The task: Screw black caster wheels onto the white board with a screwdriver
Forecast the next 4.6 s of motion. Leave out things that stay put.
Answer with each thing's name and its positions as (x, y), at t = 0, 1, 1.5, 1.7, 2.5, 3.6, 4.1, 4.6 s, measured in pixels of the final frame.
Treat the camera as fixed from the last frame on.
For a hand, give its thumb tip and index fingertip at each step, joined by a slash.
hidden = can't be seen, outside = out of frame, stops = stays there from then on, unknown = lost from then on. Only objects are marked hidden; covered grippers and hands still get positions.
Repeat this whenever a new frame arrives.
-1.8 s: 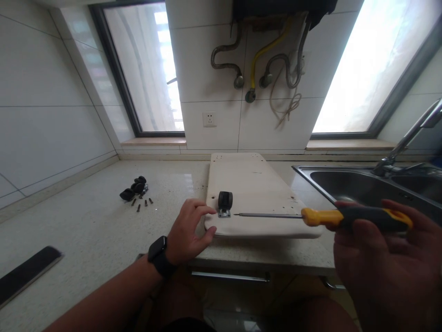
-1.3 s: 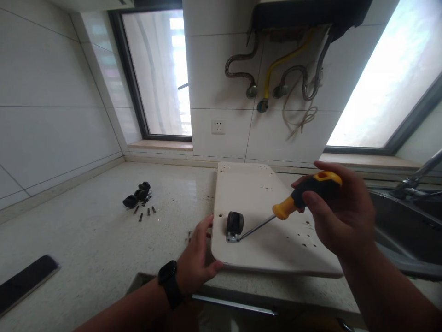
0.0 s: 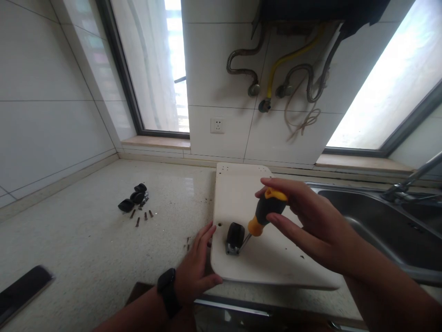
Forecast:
yellow and black screwdriver: (261, 218) (265, 227) (266, 228) (265, 226) (260, 223) (264, 224) (260, 226) (260, 225)
left hand: (220, 284)/(213, 228) (228, 250)/(239, 224) (228, 252)/(232, 222) (223, 248)/(221, 217) (226, 243)/(214, 214) unknown
right hand: (271, 218)/(262, 184) (274, 229)/(258, 191) (274, 228)/(259, 193) (264, 222)/(261, 196) (268, 226)/(260, 182) (274, 223)/(262, 187) (271, 227)/(258, 189) (263, 230)/(258, 193)

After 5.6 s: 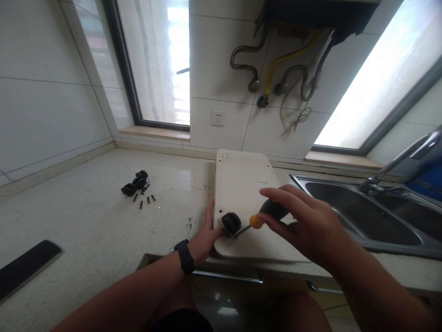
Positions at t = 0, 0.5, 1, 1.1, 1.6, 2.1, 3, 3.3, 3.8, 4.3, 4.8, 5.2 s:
yellow and black screwdriver: (262, 217) (262, 215) (261, 223) (259, 224) (258, 226) (263, 227) (257, 229) (263, 225) (261, 226) (260, 228) (261, 228) (260, 222)
right hand: (266, 216)/(259, 193) (268, 211)/(261, 186) (272, 215)/(256, 190) (269, 220)/(254, 193) (267, 220)/(253, 194) (264, 218)/(258, 196) (266, 221)/(250, 195) (263, 207)/(268, 201) (256, 213)/(272, 208) (265, 228)/(266, 214) (268, 227)/(261, 202) (253, 212)/(280, 208)

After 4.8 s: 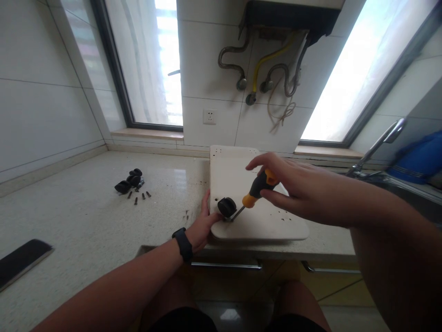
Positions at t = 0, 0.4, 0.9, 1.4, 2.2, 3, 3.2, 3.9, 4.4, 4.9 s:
right hand: (259, 191)/(252, 174) (245, 181)/(269, 179) (247, 180)/(257, 174) (253, 181)/(240, 166) (248, 184)/(256, 176) (248, 181)/(251, 172) (245, 183)/(266, 180) (241, 188)/(276, 185) (249, 187)/(253, 182) (253, 189)/(250, 178)

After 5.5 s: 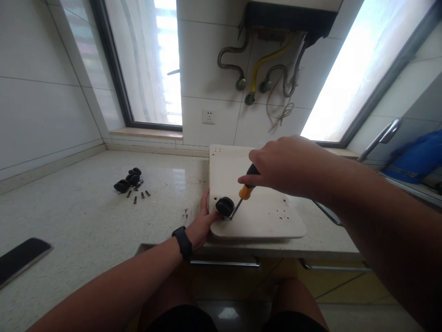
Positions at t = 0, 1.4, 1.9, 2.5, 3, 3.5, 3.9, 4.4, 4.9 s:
yellow and black screwdriver: (248, 186) (246, 190) (247, 188) (246, 189) (250, 189) (246, 190) (256, 196) (259, 198) (254, 195)
right hand: (241, 182)/(262, 173) (240, 185)/(253, 181) (257, 187)/(246, 185) (244, 190)/(244, 177) (241, 183)/(261, 181) (250, 189)/(250, 182) (255, 195)/(260, 183) (252, 191)/(276, 191) (259, 188)/(253, 175)

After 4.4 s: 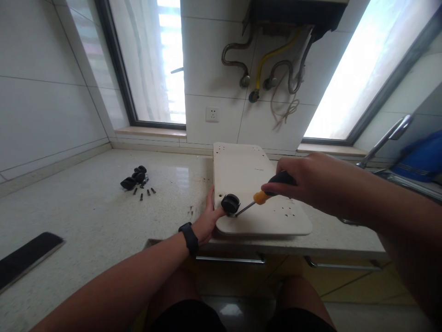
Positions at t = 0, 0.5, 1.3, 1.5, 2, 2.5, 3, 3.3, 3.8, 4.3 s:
yellow and black screwdriver: (266, 194) (262, 191) (250, 182) (248, 184) (252, 182) (256, 184) (255, 185) (275, 177) (260, 225) (258, 232)
right hand: (260, 187)/(284, 187) (267, 184)/(261, 171) (247, 172)/(242, 145) (254, 176)/(238, 147) (253, 172)/(245, 147) (251, 177)/(255, 156) (252, 179)/(259, 160) (280, 164)/(288, 145) (257, 224)/(241, 214) (253, 228)/(239, 219)

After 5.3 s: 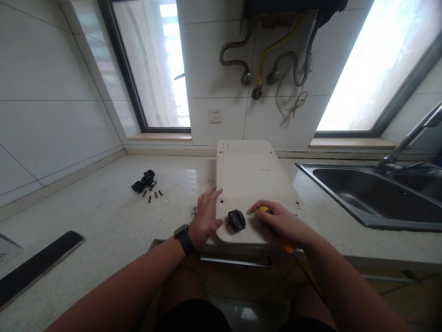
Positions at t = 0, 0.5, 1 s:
yellow and black screwdriver: (287, 246) (290, 239) (313, 232)
black caster wheel: (236, 220) (237, 214) (237, 200)
left hand: (226, 219)/(223, 192) (238, 231)/(237, 201) (239, 211)/(236, 188)
right hand: (254, 212)/(250, 214) (263, 200)/(266, 207) (303, 186)/(306, 196)

